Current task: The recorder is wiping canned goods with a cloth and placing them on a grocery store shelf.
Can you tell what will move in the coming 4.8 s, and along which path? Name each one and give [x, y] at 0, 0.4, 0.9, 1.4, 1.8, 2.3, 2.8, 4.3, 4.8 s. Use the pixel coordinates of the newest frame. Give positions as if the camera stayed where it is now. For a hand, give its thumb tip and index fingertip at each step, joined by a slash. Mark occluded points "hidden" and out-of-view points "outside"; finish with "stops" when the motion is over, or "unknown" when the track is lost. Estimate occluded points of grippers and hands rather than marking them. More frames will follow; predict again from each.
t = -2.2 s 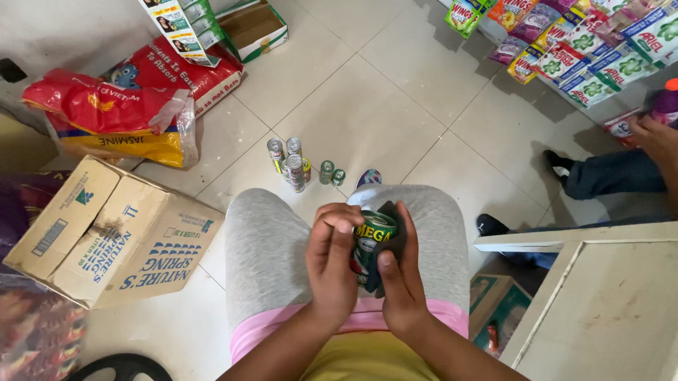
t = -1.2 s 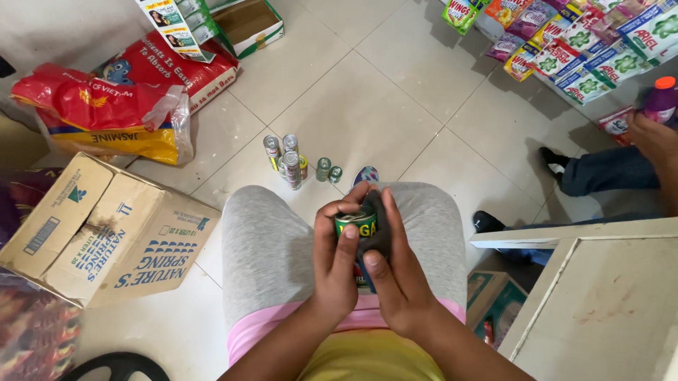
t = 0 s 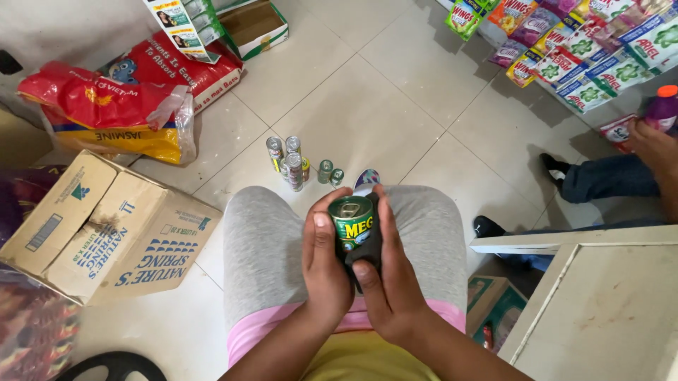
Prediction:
green Mega sardines can: [353, 228] [378, 244] [353, 227] [377, 243] [379, 248] [352, 224] [378, 250] [343, 226] [349, 221]
dark grey-blue cloth: [368, 248] [399, 221] [369, 252] [396, 226] [397, 223] [367, 252] [394, 220] [400, 217] [371, 244]
left hand: [317, 217]/[343, 193] [370, 234]/[365, 208] [331, 212]/[344, 195] [362, 233]/[370, 212] [368, 238]/[369, 216] [334, 215]/[334, 197] [370, 238]/[368, 218] [315, 208]/[318, 189] [329, 208]/[334, 189]
right hand: [360, 262]/[388, 198] [401, 240]/[410, 184] [364, 269]/[384, 214] [387, 249]/[409, 192] [393, 243]/[409, 188] [358, 264]/[382, 207] [391, 243]/[412, 185] [439, 200]/[393, 173] [369, 263]/[380, 199]

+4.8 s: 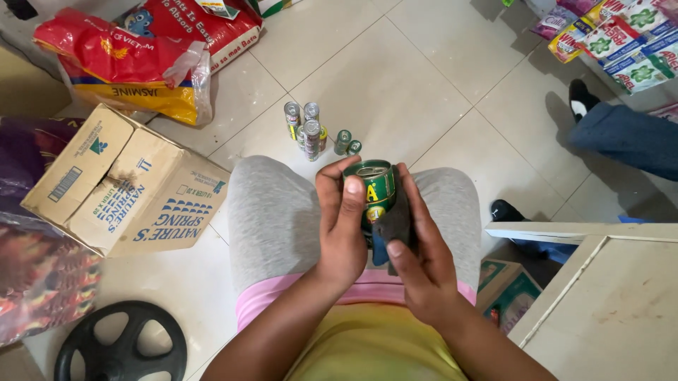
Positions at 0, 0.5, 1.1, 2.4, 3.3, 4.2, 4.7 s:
green Mega sardines can: [371, 197] [398, 231] [394, 216] [397, 216] [402, 226] [403, 234] [380, 213]
dark grey-blue cloth: [393, 223] [426, 200] [411, 230] [417, 225] [426, 212] [430, 208] [388, 245]
left hand: [351, 182]/[356, 162] [394, 224]/[391, 193] [389, 207]/[379, 184] [389, 215]/[380, 188] [398, 224]/[388, 197] [402, 215]/[399, 197] [360, 192]/[369, 178]
right hand: [391, 243]/[407, 176] [429, 220]/[444, 158] [398, 238]/[427, 174] [413, 229]/[427, 167] [433, 226]/[441, 158] [436, 225]/[446, 158] [378, 254]/[413, 191]

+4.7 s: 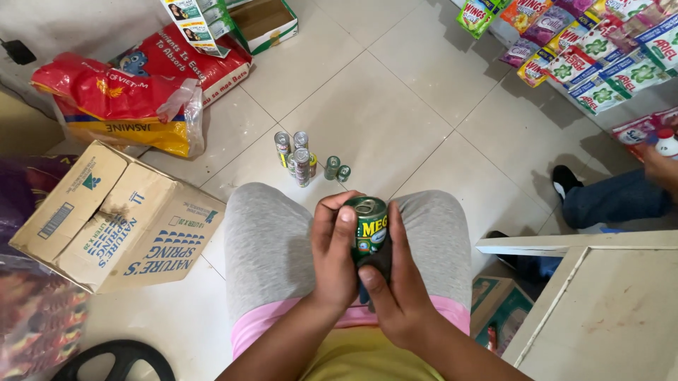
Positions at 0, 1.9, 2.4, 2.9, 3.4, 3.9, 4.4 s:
green Mega sardines can: [368, 231] [377, 209] [382, 212] [386, 221] [390, 232] [379, 221] [367, 221]
dark grey-blue cloth: [376, 261] [395, 221] [402, 222] [404, 235] [411, 219] [396, 249] [390, 244]
left hand: [347, 212]/[355, 198] outside [405, 302]/[386, 293] [374, 206]/[373, 179] [380, 228]/[387, 203] [355, 215]/[375, 192] [370, 220]/[365, 202]
right hand: [367, 270]/[396, 209] [379, 214]/[393, 167] [386, 220]/[397, 169] [390, 233]/[406, 177] [406, 233]/[425, 171] [387, 253]/[418, 185] [385, 254]/[409, 187]

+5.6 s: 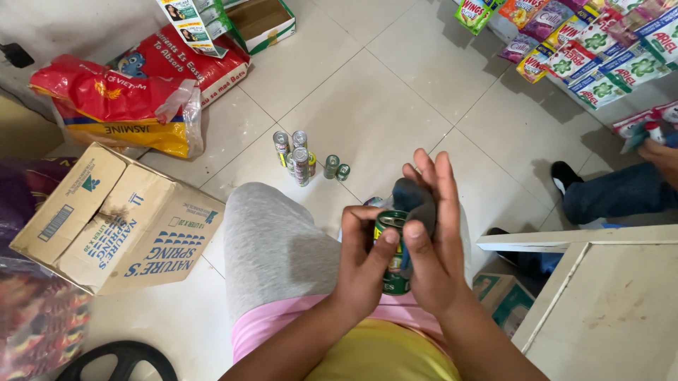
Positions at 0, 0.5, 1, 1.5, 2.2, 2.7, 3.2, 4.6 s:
green Mega sardines can: [392, 250] [366, 221] [377, 231] [345, 212] [375, 240] [374, 223] [364, 225] [402, 250]
dark grey-blue cloth: [416, 210] [381, 241] [398, 223] [366, 239] [393, 211] [391, 222] [380, 231] [417, 204]
left hand: [390, 234]/[380, 217] [361, 214]/[352, 202] [373, 216]/[367, 203] [342, 206]/[334, 191] [355, 222]/[363, 202] [357, 220]/[354, 197] [345, 214]/[349, 189] [393, 231]/[398, 217]
right hand: [414, 226]/[439, 158] [364, 258]/[392, 184] [400, 249]/[419, 170] [373, 258]/[379, 203] [395, 240]/[404, 180] [388, 244]/[410, 185] [378, 253]/[400, 198] [425, 235]/[437, 183]

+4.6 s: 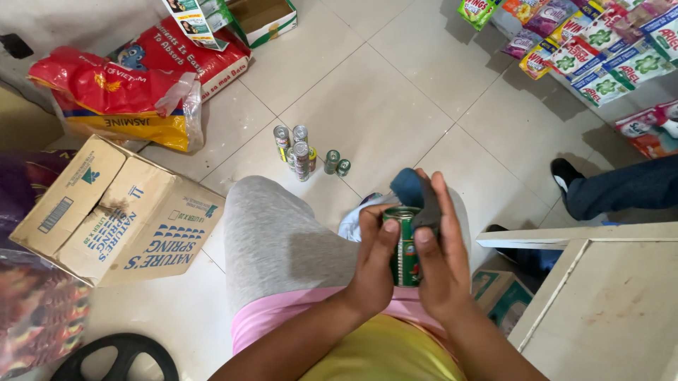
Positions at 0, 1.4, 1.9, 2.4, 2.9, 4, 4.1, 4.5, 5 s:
green Mega sardines can: [403, 246] [390, 231] [363, 206] [407, 227] [380, 221] [383, 234] [379, 232] [381, 232] [388, 244]
dark grey-blue cloth: [417, 199] [408, 194] [382, 214] [422, 186] [453, 228] [400, 274] [402, 272] [413, 266] [419, 242]
left hand: [393, 227]/[399, 212] [376, 225]/[381, 199] [359, 212]/[356, 186] [416, 243]/[389, 199] [392, 239]/[379, 188] [396, 242]/[388, 209] [391, 235]/[382, 204] [396, 235]/[382, 205] [408, 243]/[394, 212]
right hand: [425, 230]/[438, 178] [410, 231]/[428, 174] [383, 247]/[408, 190] [440, 214]/[438, 170] [441, 228]/[475, 205] [396, 265]/[394, 248] [402, 267]/[395, 246] [421, 266]/[399, 240] [408, 225]/[414, 212]

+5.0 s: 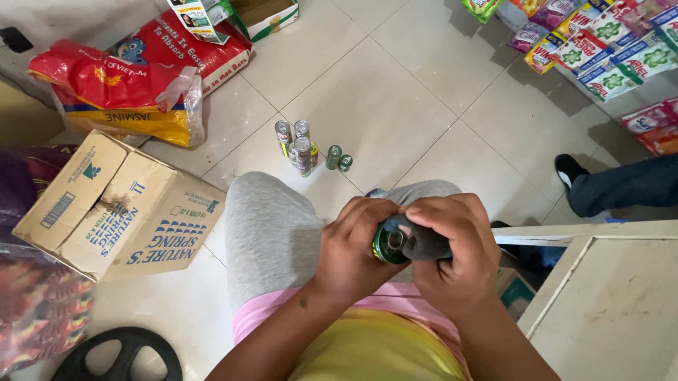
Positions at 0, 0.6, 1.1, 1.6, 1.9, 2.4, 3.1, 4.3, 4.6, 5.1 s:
green Mega sardines can: [390, 241] [375, 235] [378, 235] [380, 244] [368, 229] [382, 237] stops
dark grey-blue cloth: [422, 240] [422, 270] [395, 284] [414, 260] [398, 278] [406, 274] [400, 281] [409, 261] stops
left hand: [410, 241]/[396, 209] [406, 225]/[377, 201] [393, 228]/[380, 206] [392, 231]/[382, 211] [380, 223]/[368, 199] [398, 235]/[388, 212] [393, 234]/[386, 212] [394, 235]/[387, 208] [398, 237]/[387, 210] [400, 240]/[390, 211]
right hand: [410, 223]/[417, 210] [404, 255]/[416, 238] [373, 263]/[383, 251] [392, 242]/[403, 229] [380, 263]/[386, 249] [382, 253]/[395, 241] [381, 262]/[389, 249] [395, 252]/[399, 232] stops

